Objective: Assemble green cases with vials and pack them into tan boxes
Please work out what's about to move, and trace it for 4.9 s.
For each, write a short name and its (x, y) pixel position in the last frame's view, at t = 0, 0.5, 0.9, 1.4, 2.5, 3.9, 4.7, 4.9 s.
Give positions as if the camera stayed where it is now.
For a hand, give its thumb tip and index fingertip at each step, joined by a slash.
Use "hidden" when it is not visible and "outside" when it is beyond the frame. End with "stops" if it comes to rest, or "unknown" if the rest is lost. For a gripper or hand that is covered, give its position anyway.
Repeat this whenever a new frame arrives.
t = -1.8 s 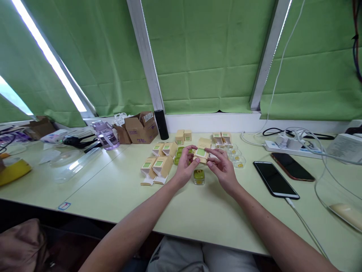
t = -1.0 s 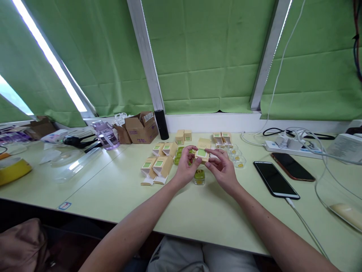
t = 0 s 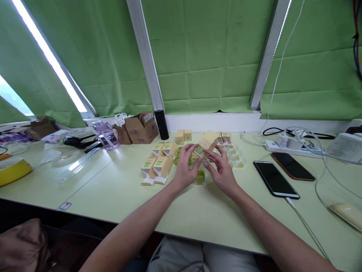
tan box with green label: (206, 143) (196, 147) (191, 145) (192, 152) (200, 166) (205, 174) stops
green case with clear cover: (200, 177) (200, 177) (200, 177) (206, 171) (212, 168) (207, 156) (208, 162) (207, 164)
left hand: (201, 158)/(199, 146) (198, 155)/(196, 148) (196, 153)/(186, 144) (193, 157)/(188, 149) (196, 160)/(200, 161) (196, 164)/(202, 153) (192, 166)/(202, 153) (193, 167)/(202, 153)
right hand: (205, 162)/(203, 151) (205, 168)/(204, 149) (204, 170)/(203, 154) (208, 175)/(205, 168) (216, 172)/(213, 166) (211, 160)/(209, 150) (211, 165)/(208, 158) (210, 168)/(207, 161)

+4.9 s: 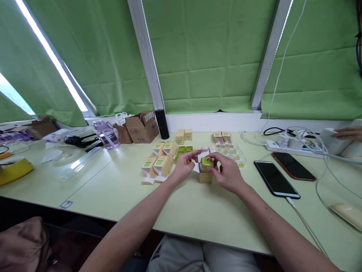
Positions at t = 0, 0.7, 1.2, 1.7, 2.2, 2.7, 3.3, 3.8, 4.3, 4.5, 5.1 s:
green case with clear cover: (207, 163) (204, 168) (204, 170) (204, 170) (206, 171) (206, 171) (206, 171) (206, 171) hidden hidden hidden
left hand: (193, 166)/(202, 153) (193, 166)/(203, 154) (193, 166)/(202, 154) (194, 166)/(203, 154) (194, 163)/(202, 154) (200, 164)/(202, 154) (203, 165)/(201, 155) stops
right hand: (210, 168)/(207, 161) (208, 165)/(205, 167) (208, 165)/(205, 169) (209, 165)/(204, 168) (218, 158)/(215, 155) (214, 160)/(215, 155) (217, 166)/(215, 155) (213, 164)/(214, 155) (208, 165)/(212, 156) stops

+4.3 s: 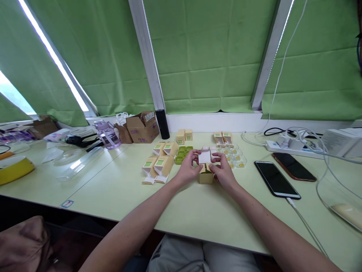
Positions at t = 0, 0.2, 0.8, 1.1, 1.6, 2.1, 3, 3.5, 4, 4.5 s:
left hand: (203, 167)/(201, 155) (203, 167)/(201, 155) (204, 166)/(199, 156) (203, 166)/(200, 160) (204, 166)/(202, 164) (197, 166)/(200, 164) (201, 173)/(199, 175) (202, 175)/(199, 176) (200, 165)/(201, 168) (196, 161)/(199, 163)
right hand: (209, 165)/(213, 156) (208, 165)/(212, 157) (208, 166)/(212, 157) (208, 166)/(211, 157) (214, 164)/(213, 159) (213, 168)/(211, 167) (213, 173)/(214, 176) (212, 174)/(214, 179) (214, 177)/(210, 170) (214, 172)/(211, 164)

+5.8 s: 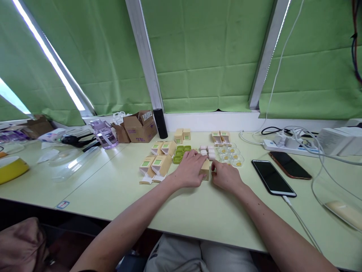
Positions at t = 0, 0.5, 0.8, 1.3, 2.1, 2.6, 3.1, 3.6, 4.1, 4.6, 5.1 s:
tan box with green label: (205, 169) (193, 134) (189, 140) (188, 137) stops
green case shell: hidden (186, 160) (186, 160) (186, 160) (186, 160) (186, 160) (186, 160) (186, 159) (192, 160) (199, 163) (201, 163)
left hand: (204, 175)/(209, 160) (191, 136)/(194, 128) (188, 140)/(190, 134) (192, 146)/(192, 140) (193, 142)/(191, 138) (190, 141)/(190, 136) (183, 158)/(184, 157) (182, 162)/(183, 165) (187, 163)/(189, 168) (196, 166)/(195, 170) (198, 167)/(198, 171)
right hand: (216, 174)/(214, 171) (214, 172)/(214, 169) (212, 172)/(213, 170) (212, 172)/(213, 170) (212, 172)/(213, 170) (212, 172)/(213, 170) (211, 171)/(211, 169) (208, 171)/(208, 171) (208, 170)/(207, 165) (205, 170)/(203, 159) (205, 168)/(203, 159)

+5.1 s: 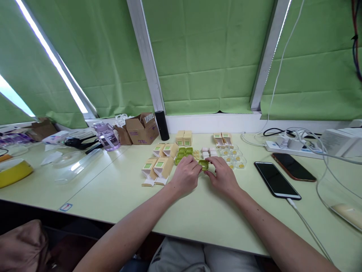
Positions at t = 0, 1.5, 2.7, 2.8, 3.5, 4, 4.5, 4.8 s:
green case shell: (204, 165) (204, 162) (203, 158) (203, 158) (205, 162) (206, 165) (197, 156) (192, 152)
left hand: (201, 169)/(200, 173) (198, 167)/(201, 158) (198, 161)/(198, 159) (198, 161)/(198, 160) (197, 163)/(198, 157) (200, 169)/(206, 158) (196, 163)/(196, 152) (193, 157)/(189, 146)
right hand: (208, 170)/(205, 161) (208, 168)/(209, 157) (206, 168)/(207, 154) (206, 168)/(207, 155) (207, 166)/(207, 160) (206, 165)/(206, 161) (210, 164)/(206, 161) (204, 168)/(199, 166)

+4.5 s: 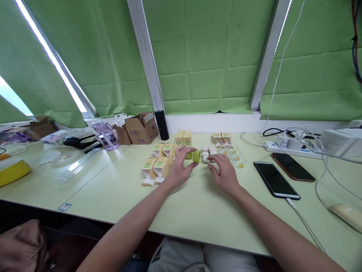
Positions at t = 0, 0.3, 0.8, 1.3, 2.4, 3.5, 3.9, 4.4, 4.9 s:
green case shell: (196, 156) (191, 151) (192, 151) (198, 156) (203, 162) stops
left hand: (196, 162)/(196, 152) (192, 157)/(188, 145) (193, 157)/(188, 146) (199, 162)/(194, 151) (204, 170)/(200, 156) (207, 173)/(204, 159) (203, 169)/(201, 156) (200, 164)/(200, 156) (201, 161)/(200, 162)
right hand: (210, 164)/(206, 161) (204, 168)/(199, 166) (204, 167)/(199, 167) (209, 163)/(206, 162) (210, 164)/(206, 162) (209, 164)/(205, 167) (211, 167)/(205, 160) stops

